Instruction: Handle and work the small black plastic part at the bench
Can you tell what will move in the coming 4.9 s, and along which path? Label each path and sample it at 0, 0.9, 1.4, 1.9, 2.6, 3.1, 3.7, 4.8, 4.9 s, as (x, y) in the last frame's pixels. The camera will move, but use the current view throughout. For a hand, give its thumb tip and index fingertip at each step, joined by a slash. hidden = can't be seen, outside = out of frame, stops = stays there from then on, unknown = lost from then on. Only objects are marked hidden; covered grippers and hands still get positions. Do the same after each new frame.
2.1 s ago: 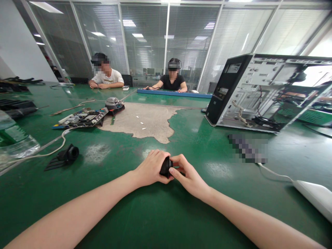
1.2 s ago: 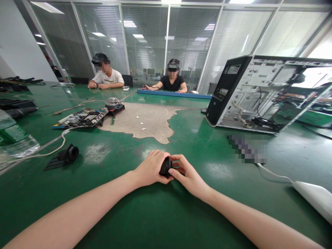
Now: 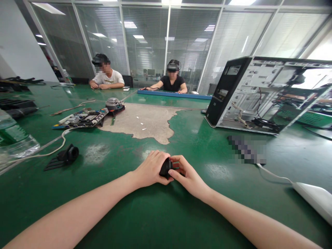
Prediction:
small black plastic part: (165, 168) (165, 168) (166, 164) (166, 164) (167, 165) (165, 164) (169, 161) (167, 163) (167, 163)
left hand: (170, 178)/(170, 161) (172, 182)/(170, 159) (170, 167)/(170, 158) (168, 161)/(169, 158) (169, 159)/(169, 157) (166, 175)/(171, 157) (170, 169)/(171, 153) (171, 175)/(174, 153) (171, 175)/(173, 153)
right hand: (170, 172)/(170, 163) (170, 173)/(171, 165) (170, 173)/(170, 164) (168, 173)/(169, 162) (167, 174)/(171, 164) (169, 173)/(174, 164) (172, 168)/(178, 161) (173, 166)/(175, 161) (173, 166)/(174, 161)

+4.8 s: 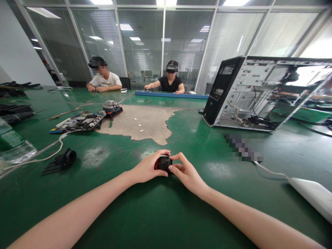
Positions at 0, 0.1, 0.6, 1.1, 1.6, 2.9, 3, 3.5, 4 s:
left hand: (168, 176)/(171, 153) (168, 176)/(170, 153) (170, 173)/(168, 153) (170, 171)/(170, 154) (169, 170)/(169, 154) (169, 170)/(168, 154) (169, 170)/(169, 154) (170, 167)/(168, 154) (170, 167)/(168, 155)

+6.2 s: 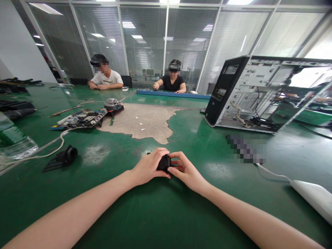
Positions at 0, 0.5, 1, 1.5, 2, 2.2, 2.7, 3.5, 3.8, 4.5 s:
left hand: (170, 178)/(170, 154) (170, 181)/(171, 156) (169, 169)/(171, 157) (170, 183)/(171, 157) (168, 174)/(169, 155) stops

